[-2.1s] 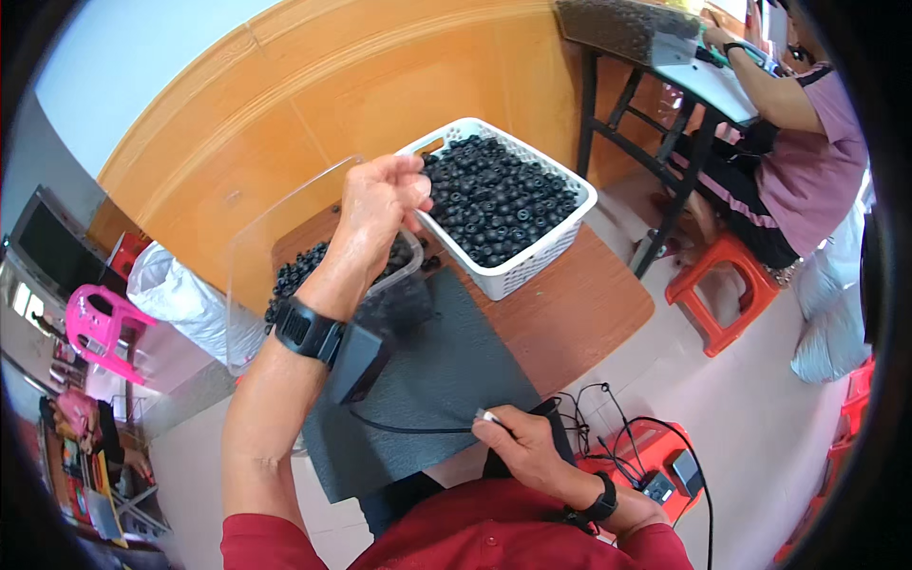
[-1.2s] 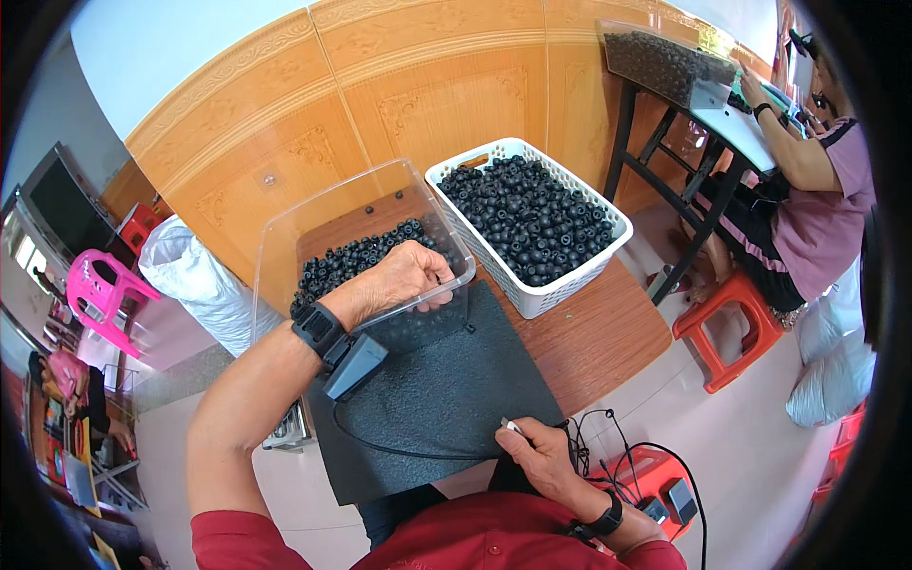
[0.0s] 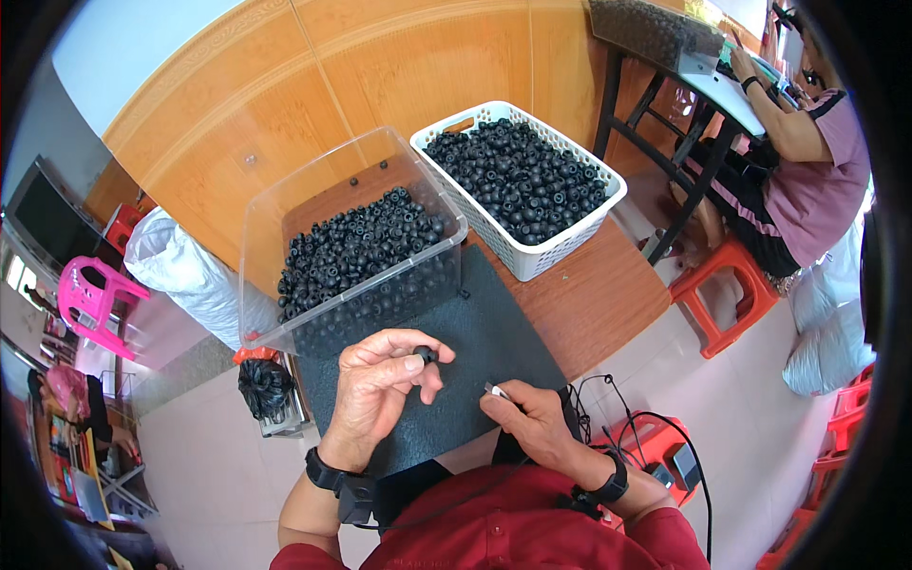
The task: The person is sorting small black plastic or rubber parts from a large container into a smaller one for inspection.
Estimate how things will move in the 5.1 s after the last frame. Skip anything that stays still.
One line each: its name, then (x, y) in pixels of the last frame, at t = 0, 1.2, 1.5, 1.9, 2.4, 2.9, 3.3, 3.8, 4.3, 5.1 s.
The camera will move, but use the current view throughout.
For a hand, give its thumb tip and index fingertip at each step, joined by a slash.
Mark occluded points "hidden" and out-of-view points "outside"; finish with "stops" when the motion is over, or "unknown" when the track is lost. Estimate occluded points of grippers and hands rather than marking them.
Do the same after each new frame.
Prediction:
white utility knife: (499, 393) (480, 397) (477, 397) (477, 396) (480, 394) (482, 396) (478, 401) stops
small black round part: (425, 355) (446, 397) stops
left hand: (418, 361)/(431, 344) (450, 408)/(445, 383) (457, 410)/(451, 385) (463, 416)/(458, 395) (460, 418)/(455, 397) (454, 415)/(454, 394) (445, 406)/(450, 393) stops
right hand: (486, 404)/(490, 407) (470, 407)/(471, 397) (463, 409)/(466, 403) (464, 407)/(465, 407) (466, 407)/(471, 416) (467, 410)/(465, 419) (463, 411)/(469, 418) (457, 413)/(472, 414) (454, 418)/(480, 416) (455, 417)/(473, 412)

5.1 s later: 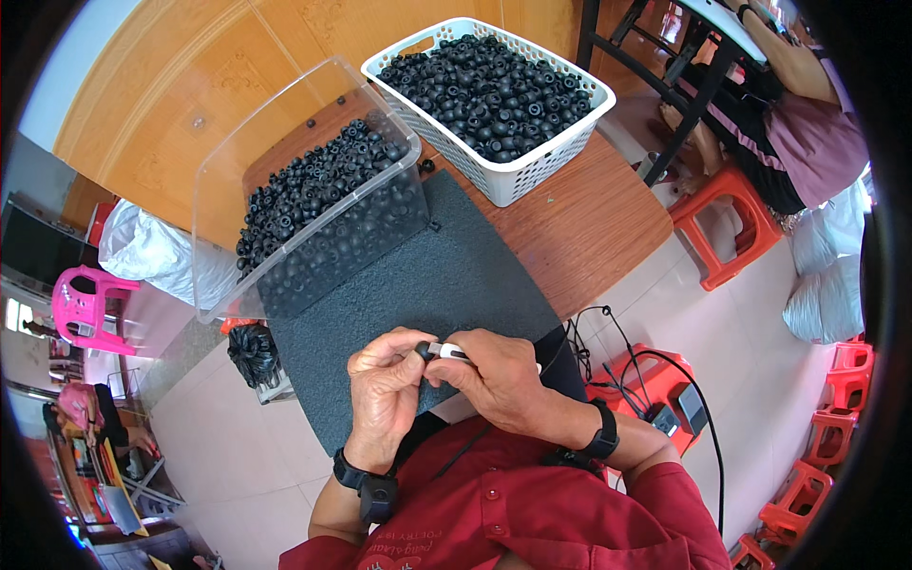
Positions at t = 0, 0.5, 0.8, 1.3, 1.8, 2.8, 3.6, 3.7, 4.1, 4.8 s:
white utility knife: (452, 352) (457, 351) (489, 345) (492, 340) (491, 342) (491, 338) (437, 340) (438, 339) (438, 341) (439, 348)
small black round part: (425, 351) (430, 345) (435, 242) hidden hidden hidden hidden hidden hidden hidden
small black round part: hidden hidden hidden hidden (392, 170) (306, 219) (400, 343) (403, 343) (411, 345) (414, 350)
left hand: (419, 357)/(428, 340) (429, 353)/(432, 335) (443, 252)/(434, 235) (356, 169)/(362, 160) (403, 195)/(400, 173) (286, 212)/(314, 205) (388, 345)/(410, 328) (392, 348)/(411, 329) (403, 351)/(414, 330) (407, 354)/(415, 337)
right hand: (432, 371)/(453, 363) (438, 369)/(457, 360) (470, 361)/(476, 355) (477, 352)/(481, 352) (476, 355)/(479, 351) (476, 352)/(480, 348) (428, 356)/(430, 347) (429, 352)/(433, 345) (428, 354)/(440, 356) (422, 365)/(455, 357)

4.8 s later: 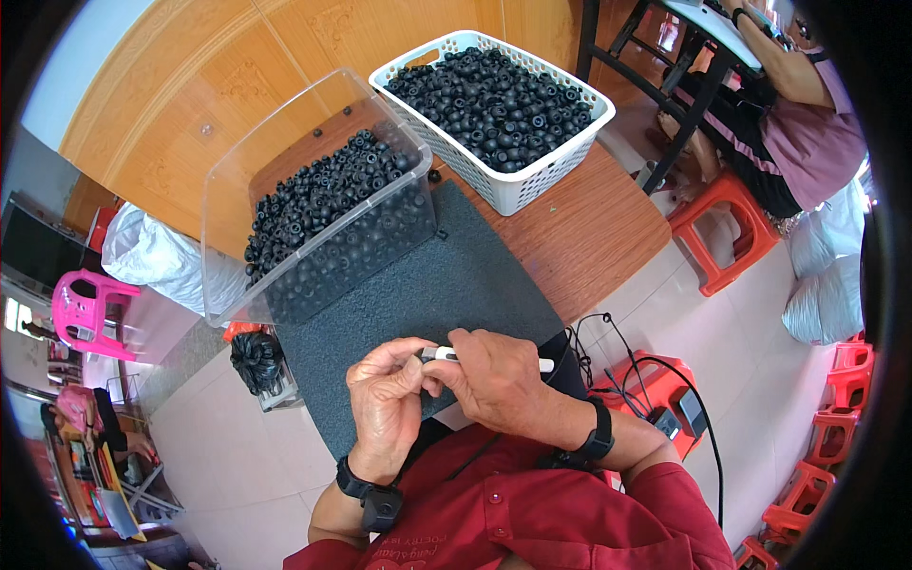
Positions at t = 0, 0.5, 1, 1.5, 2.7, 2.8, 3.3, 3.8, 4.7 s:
white utility knife: (447, 353) (458, 359) (467, 341) (506, 324) (513, 330) (513, 329) (511, 330) (482, 334) (458, 335)
small black round part: (423, 355) (432, 357) (437, 349) (471, 314) hidden hidden hidden hidden hidden
small black round part: hidden hidden hidden hidden hidden hidden (340, 169) (406, 326) (413, 350)
left hand: (417, 359)/(424, 343) (422, 358)/(436, 346) (439, 359)/(440, 338) (469, 318)/(471, 302) (415, 195)/(411, 197) (413, 194)/(410, 198) (344, 172)/(345, 161) (412, 341)/(408, 311) (418, 363)/(419, 335)
right hand: (431, 369)/(463, 362) (435, 381)/(456, 368) (449, 353)/(455, 361) (491, 332)/(491, 345) (494, 338)/(495, 350) (494, 338)/(495, 350) (493, 340)/(495, 351) (464, 349)/(468, 349) (440, 349)/(444, 355)

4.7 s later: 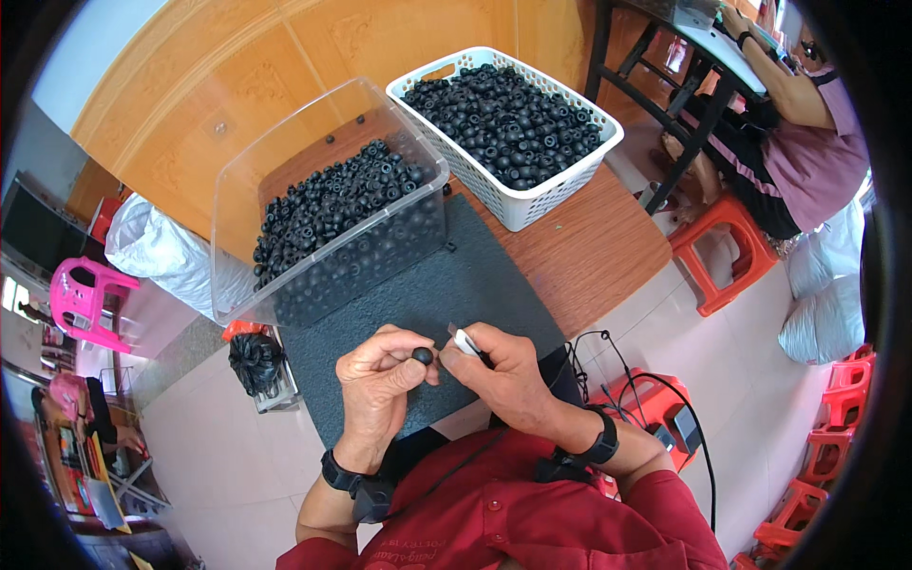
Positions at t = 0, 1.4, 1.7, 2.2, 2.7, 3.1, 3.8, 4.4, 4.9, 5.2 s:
white utility knife: (466, 343) (450, 360) (452, 361) (465, 370) (487, 340) (529, 324) (505, 327) (496, 337) stops
small black round part: (422, 356) (427, 362) (429, 366) (431, 366) (459, 355) (492, 278) (481, 328) (476, 338) (470, 342) (469, 340)
left hand: (426, 369)/(428, 342) (424, 373)/(431, 352) (424, 373)/(435, 358) (429, 369)/(436, 355) (462, 364)/(462, 342) (494, 286)/(494, 270) (476, 329)/(480, 313) (465, 330)/(478, 323) (459, 332)/(474, 326) (457, 332)/(471, 326)
right hand: (447, 357)/(450, 363) (431, 377)/(463, 370) (436, 379)/(470, 374) (441, 394)/(458, 379) (471, 353)/(474, 367) (508, 338)/(513, 346) (479, 350)/(501, 339) (469, 356)/(503, 352) stops

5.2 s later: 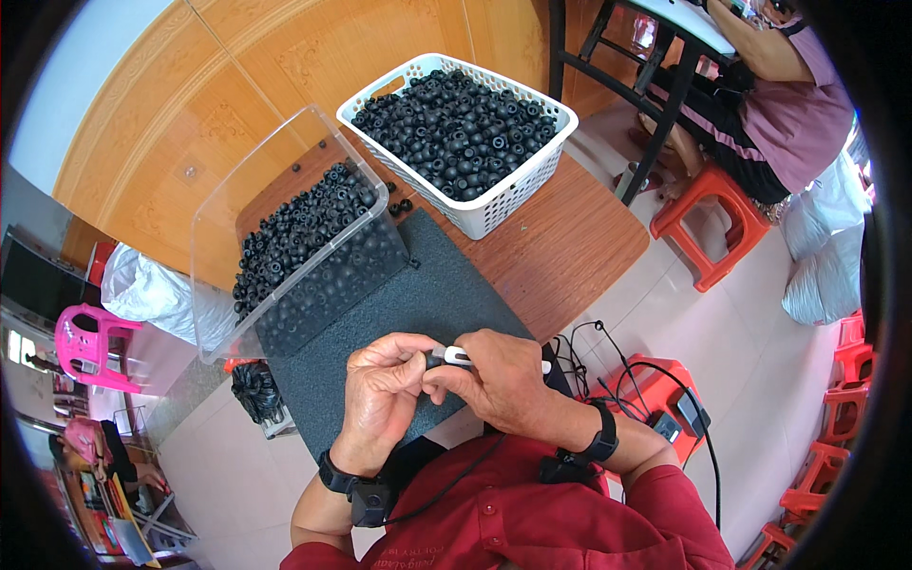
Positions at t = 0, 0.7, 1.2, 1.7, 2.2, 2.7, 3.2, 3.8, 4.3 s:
white utility knife: (457, 356) (476, 369) (474, 365) (465, 365) (465, 364) (467, 364) (421, 371) (415, 372) (417, 377)
small black round part: (433, 359) (456, 176) hidden hidden hidden hidden hidden hidden hidden
small black round part: hidden hidden hidden hidden (327, 243) (334, 333) (373, 372) (389, 381) (391, 385)
left hand: (420, 353)/(435, 345) (446, 188)/(448, 168) (331, 222)/(338, 211) (364, 250)/(380, 243) (332, 256)/(344, 243) (334, 343)/(347, 311) (373, 386)/(379, 355) (387, 393)/(391, 363) (388, 395)/(392, 366)
right hand: (431, 379)/(470, 366) (460, 383)/(476, 374) (464, 376)/(468, 363) (457, 378)/(463, 367) (457, 376)/(465, 366) (456, 378)/(460, 370) (416, 384)/(418, 369) (406, 388)/(418, 380) (404, 396)/(420, 377)

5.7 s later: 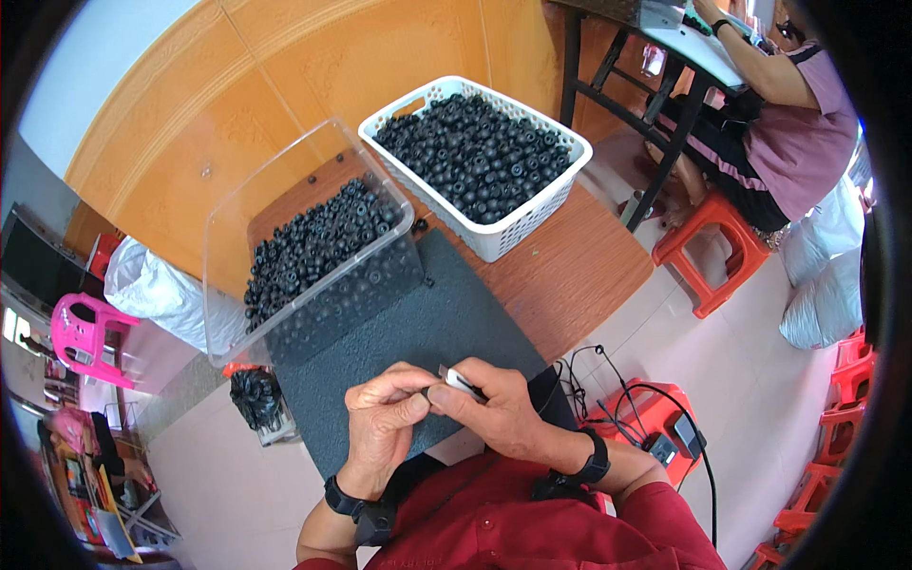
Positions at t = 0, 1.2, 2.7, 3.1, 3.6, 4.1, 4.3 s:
white utility knife: (459, 380) (509, 366) (472, 373) (470, 377) (464, 378) stops
small black round part: hidden hidden (401, 359) (411, 371) (429, 374) (423, 383) (421, 384)
left hand: (430, 403)/(435, 381) (356, 232)/(364, 218) (382, 354)/(409, 339) (399, 367)/(412, 355) (416, 376)/(424, 359) (419, 387)/(428, 370) (417, 388)/(427, 375)
right hand: (439, 395)/(449, 396) (493, 377)/(500, 387) (455, 387)/(462, 386) (446, 386)/(449, 380) (442, 387)/(444, 380) stops

